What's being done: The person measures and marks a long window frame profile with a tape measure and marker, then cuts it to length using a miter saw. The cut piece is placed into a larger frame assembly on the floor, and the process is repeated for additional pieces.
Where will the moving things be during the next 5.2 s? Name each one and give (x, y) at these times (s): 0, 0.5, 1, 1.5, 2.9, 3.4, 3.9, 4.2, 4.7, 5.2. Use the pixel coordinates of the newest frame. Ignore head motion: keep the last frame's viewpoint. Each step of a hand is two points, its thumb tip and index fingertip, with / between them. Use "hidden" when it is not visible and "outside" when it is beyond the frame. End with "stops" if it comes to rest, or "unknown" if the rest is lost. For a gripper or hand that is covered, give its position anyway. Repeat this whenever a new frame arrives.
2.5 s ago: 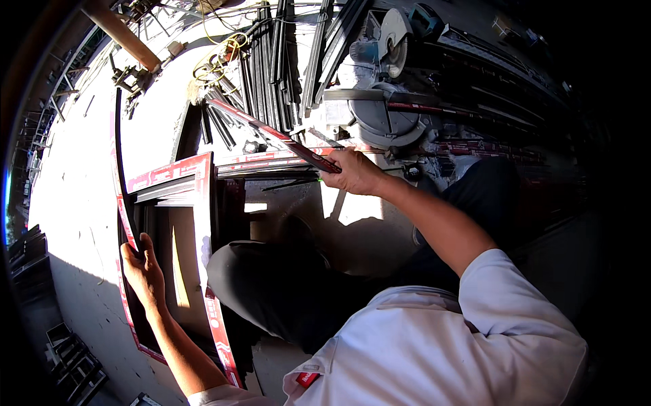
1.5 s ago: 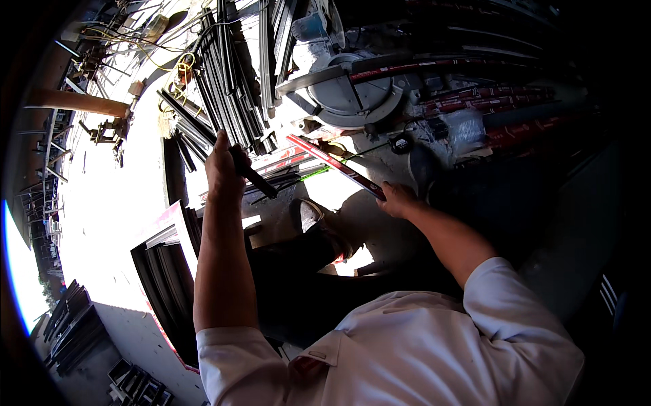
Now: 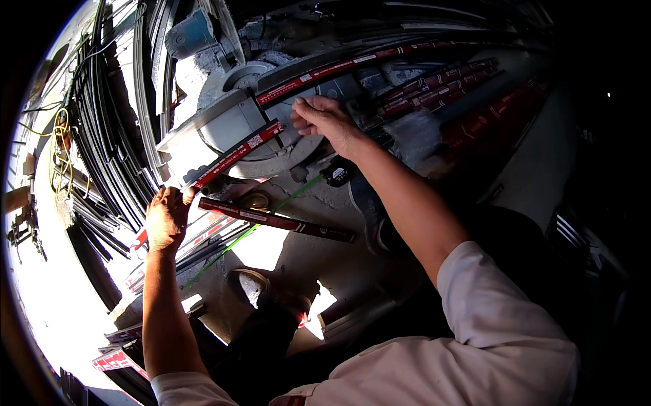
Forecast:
short black profile strip with red QR-code film: (206, 176) (195, 166) (190, 159) (189, 148) stops
long black profile with red film: (387, 53) (379, 58) (372, 59) (369, 59) (364, 54) hidden hidden hidden hidden hidden
miter saw head with grey guard and teal handle: (219, 22) (219, 22) (219, 22) (219, 22) (235, 32) (288, 70) (298, 82) (299, 82) (299, 82) (292, 74)
left hand: (192, 191)/(174, 204) (182, 172)/(168, 189) (179, 163)/(167, 178) (178, 151)/(171, 162) (183, 146)/(174, 161) (182, 145)/(175, 160) stops
right hand: (297, 101)/(293, 113) (361, 56)/(363, 63) (359, 53)/(363, 60) (360, 54)/(364, 57) outside (337, 33)/outside (348, 79)/(354, 31) (348, 82)/(355, 36) (350, 77)/(356, 32) (345, 48)/(345, 2)

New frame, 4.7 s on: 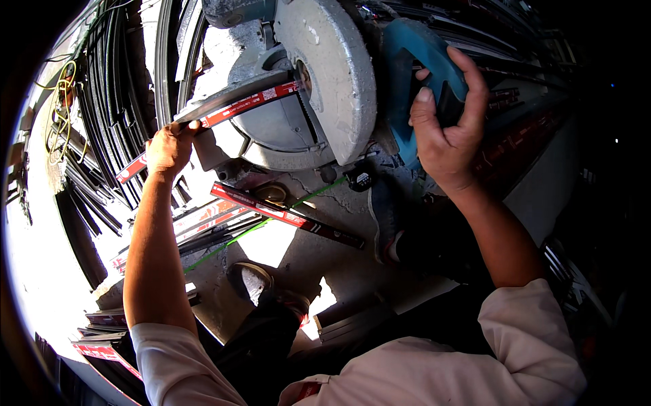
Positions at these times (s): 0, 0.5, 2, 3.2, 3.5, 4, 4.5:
miter saw head with grey guard and teal handle: (359, 79) (361, 69) (362, 76) (359, 81) (358, 82) (355, 86) (351, 92)
right hand: (422, 91)/(447, 51) (431, 62)/(447, 19) (427, 79)/(446, 38) (421, 91)/(443, 51) (422, 93)/(446, 55) (412, 107)/(439, 71) (405, 119)/(436, 86)

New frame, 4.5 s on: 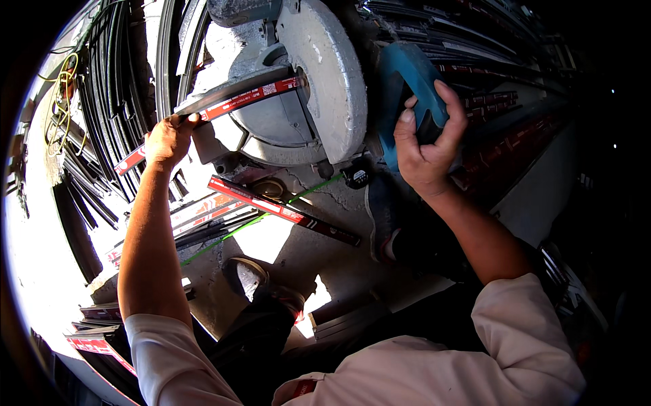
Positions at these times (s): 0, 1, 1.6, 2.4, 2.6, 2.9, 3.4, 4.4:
short black profile strip with red QR-code film: (203, 115) (142, 178) (137, 263) (71, 342) (91, 355) (99, 345) (99, 335) (98, 323)
miter saw head with grey guard and teal handle: (351, 89) outside outside stops
left hand: (197, 114)/(187, 126) (135, 203)/(101, 196) (132, 278)/(106, 284) (87, 332)/(92, 317) (87, 333)/(95, 322) (93, 345)/(101, 338) (94, 335)/(101, 325) (87, 327)/(100, 311)

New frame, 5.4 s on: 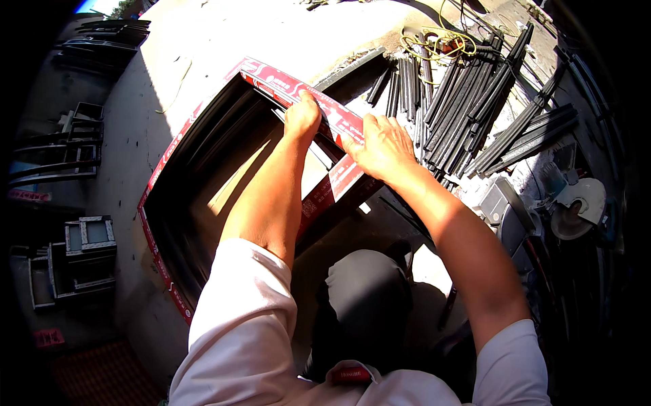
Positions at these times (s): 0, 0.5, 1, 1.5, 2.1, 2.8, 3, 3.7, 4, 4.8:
short black profile strip with red chevron film: (451, 294) (456, 282) (462, 269) (467, 257) (452, 259) (468, 249) (486, 236) (503, 235) (503, 222) (506, 196)
left hand: (301, 90)/(303, 111) (304, 83)/(289, 96) (304, 81)/(292, 95) (311, 80)/(301, 100) (331, 123)/(314, 147) (473, 225)/(481, 210) (460, 245)/(464, 225) (469, 220)/(462, 205) (476, 209)/(460, 192) (491, 188)/(477, 174)
right hand: (347, 138)/(370, 122) (339, 137)/(365, 129) (344, 136)/(368, 132) (444, 275)/(450, 269) (430, 306)/(443, 305) (452, 290)/(459, 285) (468, 275)/(477, 264) (501, 248)/(488, 247) (502, 238)/(494, 238) (487, 289)/(483, 288)

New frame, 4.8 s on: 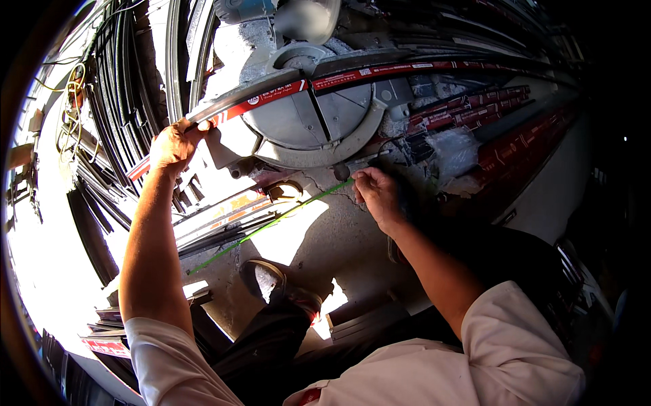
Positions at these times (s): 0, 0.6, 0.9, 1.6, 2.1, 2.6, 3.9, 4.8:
miter saw head with grey guard and teal handle: (308, 16) (308, 16) outside (320, 11) (373, 67) (368, 78) (372, 75) (375, 65)
right hand: (356, 175)/(353, 178) (481, 43)/(474, 38) unknown

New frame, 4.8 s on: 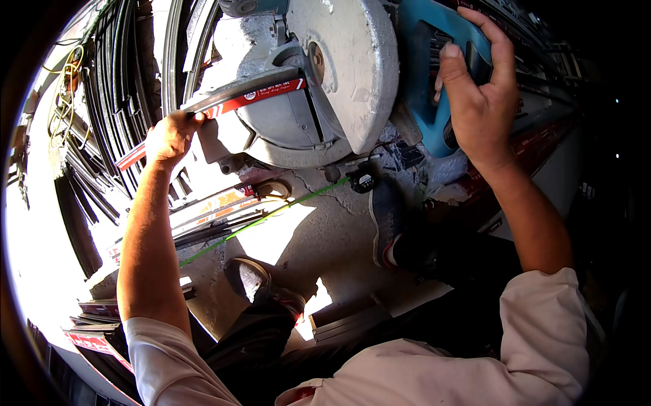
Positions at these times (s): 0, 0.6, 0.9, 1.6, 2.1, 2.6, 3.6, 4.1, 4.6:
short black profile strip with red chevron film: (209, 113) (206, 113) (207, 114) (206, 113) (206, 112) (206, 112) (206, 112) (209, 126) (157, 206)
miter saw head with grey guard and teal handle: (376, 69) (372, 74) (372, 75) (374, 72) (372, 77) (371, 81) (365, 86) (377, 17) outside
left hand: (202, 118)/(190, 123) (202, 117)/(190, 129) (202, 115)/(192, 127) (203, 116)/(187, 130) (203, 116)/(189, 127) (203, 115)/(187, 129) (203, 115)/(187, 128) (211, 130)/(192, 138) (141, 250)/(133, 244)
right hand: (451, 46)/(461, 11) (441, 63)/(453, 30) (442, 66)/(454, 33) (444, 58)/(454, 24) (440, 69)/(452, 35) (435, 84)/(453, 51) (426, 99)/(448, 63) outside unknown

